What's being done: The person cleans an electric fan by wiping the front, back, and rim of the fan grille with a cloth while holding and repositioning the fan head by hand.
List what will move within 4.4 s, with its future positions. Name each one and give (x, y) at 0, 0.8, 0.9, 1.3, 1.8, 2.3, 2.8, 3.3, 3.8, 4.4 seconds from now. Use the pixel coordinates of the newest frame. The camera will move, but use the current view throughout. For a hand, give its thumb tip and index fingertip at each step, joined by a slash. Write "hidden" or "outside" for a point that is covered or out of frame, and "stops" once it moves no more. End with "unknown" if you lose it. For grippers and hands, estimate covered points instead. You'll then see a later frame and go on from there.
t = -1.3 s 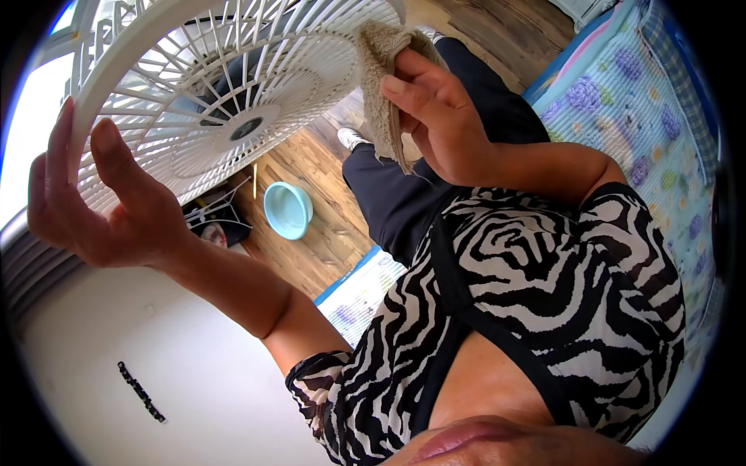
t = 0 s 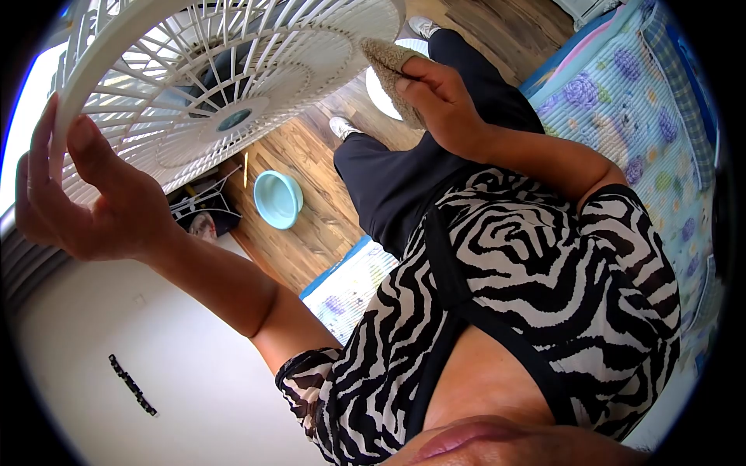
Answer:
beige cleaning cloth: (390, 72) (394, 79) (396, 87) (405, 92) (397, 69) (406, 56) (391, 45) (383, 45) (389, 61) (392, 125)
left hand: (79, 116)/(59, 110) (80, 121)/(60, 113) (78, 120)/(59, 113) (76, 129)/(57, 127) (76, 136)/(57, 133) (75, 127)/(54, 127) (81, 120)/(58, 121) (77, 113)/(62, 110) (77, 123)/(62, 116) (298, 166)/(271, 132)
right hand: (397, 83)/(382, 87) (399, 65)/(371, 61) (403, 65)/(370, 67) (412, 64)/(379, 70) (386, 105)/(392, 99) (394, 88)/(390, 72) (389, 79)/(381, 59) (395, 71)/(392, 63) (409, 67)/(403, 76) (403, 79)/(351, 89)

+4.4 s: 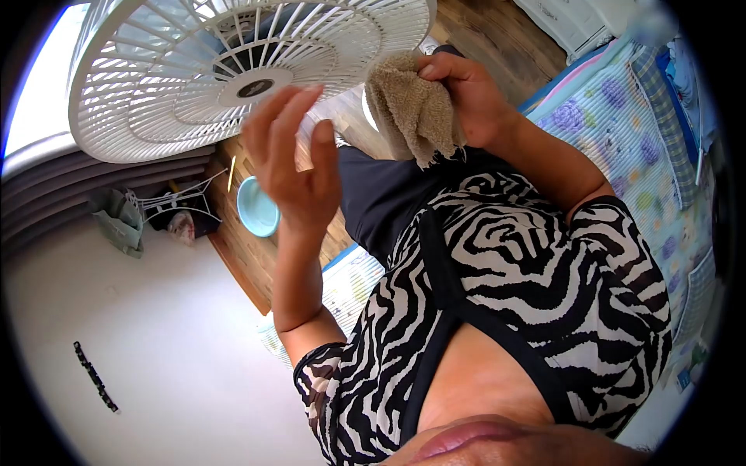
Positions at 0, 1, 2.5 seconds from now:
beige cleaning cloth: (411, 107) (380, 98) (437, 52)
white electric fan: (242, 63) (242, 63) (237, 41)
left hand: (331, 120)/(309, 88) (344, 98)/(346, 115) outside
right hand: (427, 68)/(380, 71) (402, 64)/(380, 66) (397, 65)/(405, 46)

